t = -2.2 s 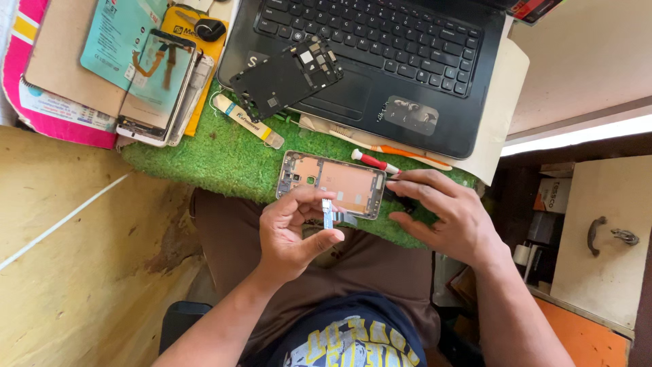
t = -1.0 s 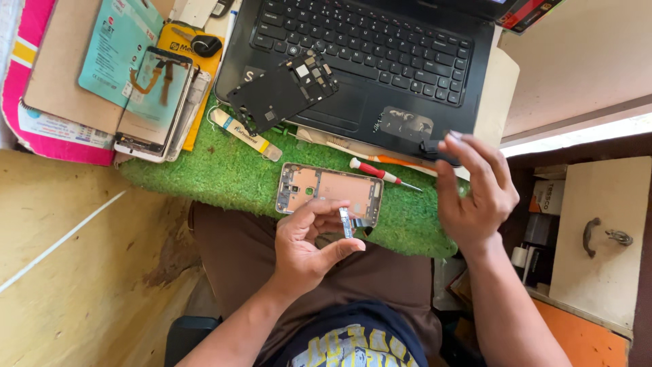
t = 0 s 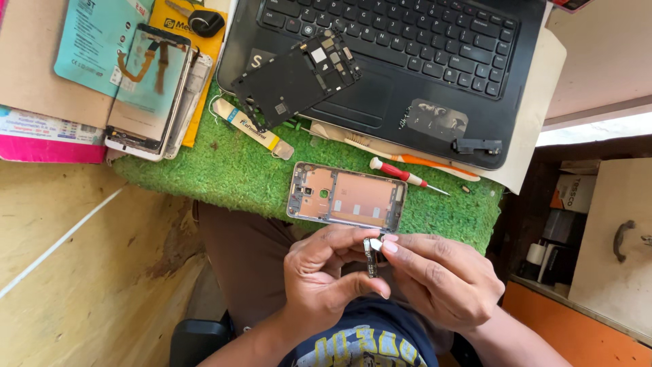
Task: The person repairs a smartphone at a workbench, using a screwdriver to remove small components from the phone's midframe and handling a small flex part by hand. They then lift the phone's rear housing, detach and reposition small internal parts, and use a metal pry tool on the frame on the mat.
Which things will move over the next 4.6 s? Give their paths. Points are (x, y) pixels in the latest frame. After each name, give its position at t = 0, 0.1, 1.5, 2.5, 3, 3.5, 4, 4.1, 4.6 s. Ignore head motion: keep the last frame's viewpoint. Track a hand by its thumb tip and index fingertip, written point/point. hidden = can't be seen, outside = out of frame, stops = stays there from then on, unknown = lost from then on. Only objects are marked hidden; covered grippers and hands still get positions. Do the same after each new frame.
small narrow circuit board: (370, 257) (370, 259) (372, 244) (371, 243) (370, 240) (370, 242) (369, 238) (374, 240) (363, 235)
flat metal pry blade: (379, 244) (379, 245) (386, 228) (382, 235) (381, 234) (381, 233) hidden hidden hidden
left hand: (382, 286)/(374, 234) (385, 288)/(376, 236) (378, 272)/(378, 225) (375, 264)/(375, 224) (374, 262)/(374, 222) (375, 267)/(375, 224) (368, 256)/(378, 229) (367, 249)/(375, 240) (367, 244)/(363, 238)
right hand: (392, 255)/(390, 241) (392, 256)/(392, 243) (393, 228)/(397, 226) (385, 232)/(393, 228) (386, 229)/(395, 226) (387, 231)/(395, 228) (382, 243)/(388, 234) stops

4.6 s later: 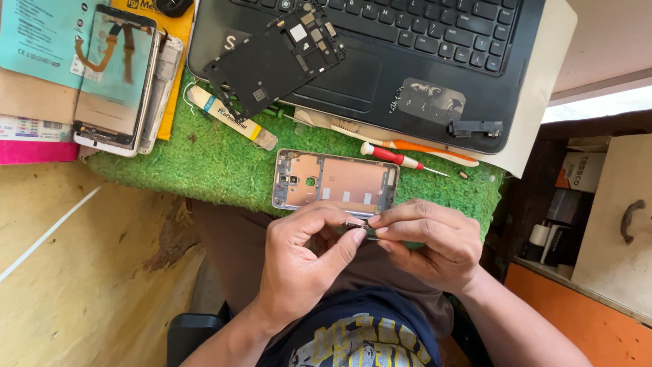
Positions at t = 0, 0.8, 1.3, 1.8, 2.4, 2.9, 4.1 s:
small narrow circuit board: (356, 225) (352, 200) (351, 205) (352, 181) (350, 193) stops
left hand: (360, 235)/(356, 228) (339, 203)/(344, 186) (338, 215)/(345, 188) (346, 206)/(354, 181) (337, 211)/(343, 195) (343, 230)/(348, 211) (349, 227)/(346, 211)
right hand: (379, 237)/(383, 227) (388, 204)/(393, 191) (384, 205)/(384, 191) (383, 204)/(386, 190) (380, 207)/(375, 194) (382, 209)/(380, 191) (378, 205)/(374, 192)

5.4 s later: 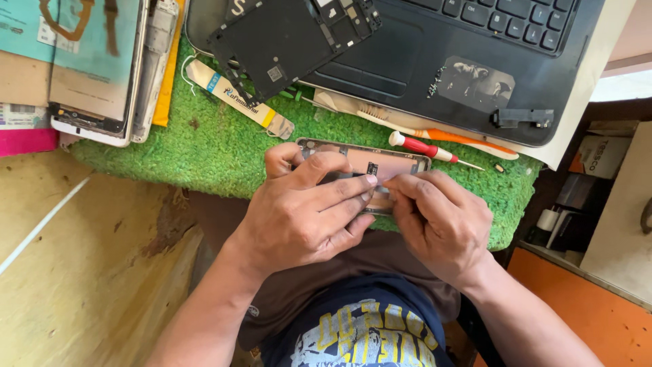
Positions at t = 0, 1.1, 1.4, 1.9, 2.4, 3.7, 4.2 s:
right hand: (396, 187)/(397, 178) (394, 189)/(396, 181) (396, 194)/(399, 180) (401, 199)/(400, 188) (404, 195)/(402, 186) (398, 196)/(396, 186) (400, 192)/(400, 184)

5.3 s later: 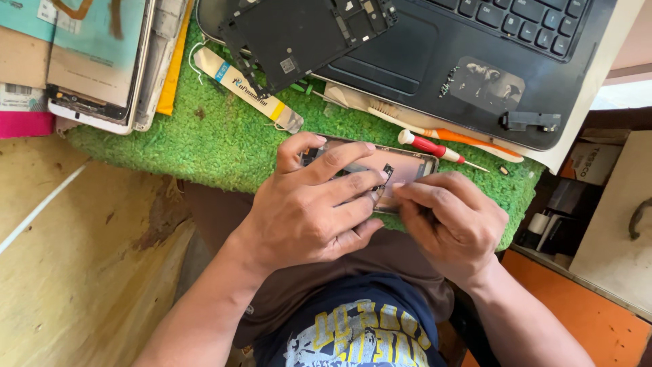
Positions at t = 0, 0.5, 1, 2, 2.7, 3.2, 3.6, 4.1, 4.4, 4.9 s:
red and white screwdriver: (434, 149) (434, 149) (441, 149) (441, 242) (445, 241) (444, 234) stops
flat metal pry blade: (392, 189) (467, 151) (464, 151) (458, 151) stops
right hand: (406, 194)/(407, 186) (473, 149)/(476, 138) (455, 164)/(466, 151) (406, 216)/(430, 222) (409, 216)/(432, 221) (409, 216)/(428, 218) (410, 212)/(432, 221) stops

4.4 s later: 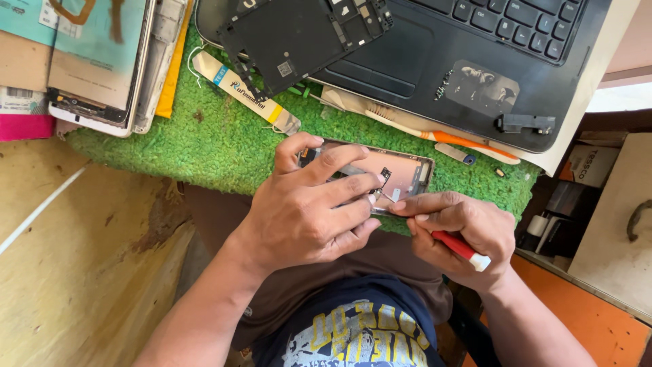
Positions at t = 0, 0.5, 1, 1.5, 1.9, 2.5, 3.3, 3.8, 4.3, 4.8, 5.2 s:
red and white screwdriver: (444, 239) (445, 238) (444, 242) (443, 245) (442, 243) (443, 242) (446, 240) (445, 241) (446, 239) (448, 173) (435, 203)
right hand: (406, 214)/(431, 222) (408, 214)/(432, 224) (407, 222)/(430, 229) (407, 226)/(427, 232) (407, 222)/(428, 229) (408, 220)/(430, 228) (408, 224)/(430, 229) (407, 221)/(429, 228) (410, 222)/(430, 228) (445, 189)/(469, 170) (457, 161)/(471, 146)

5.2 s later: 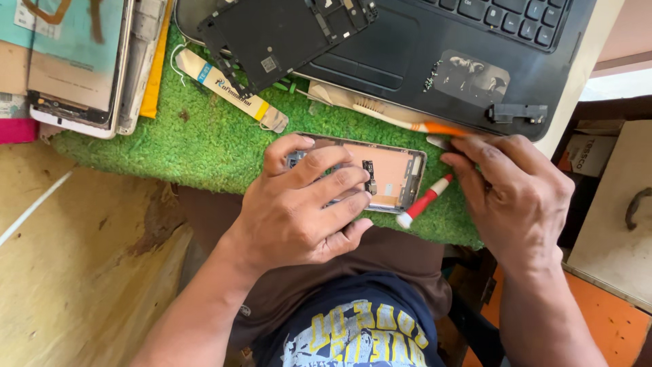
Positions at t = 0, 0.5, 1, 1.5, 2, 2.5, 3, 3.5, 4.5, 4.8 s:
red and white screwdriver: (430, 197) (430, 197) (427, 201) (423, 140) stops
flat metal pry blade: (442, 144) (449, 152) (457, 161) (466, 171) (383, 193) (379, 201) stops
right hand: (450, 154)/(464, 139) (447, 194)/(446, 196) (450, 190)/(445, 185) (467, 176)/(477, 172) (402, 200)/(399, 192) (398, 210)/(390, 195) (414, 201)/(396, 189) stops

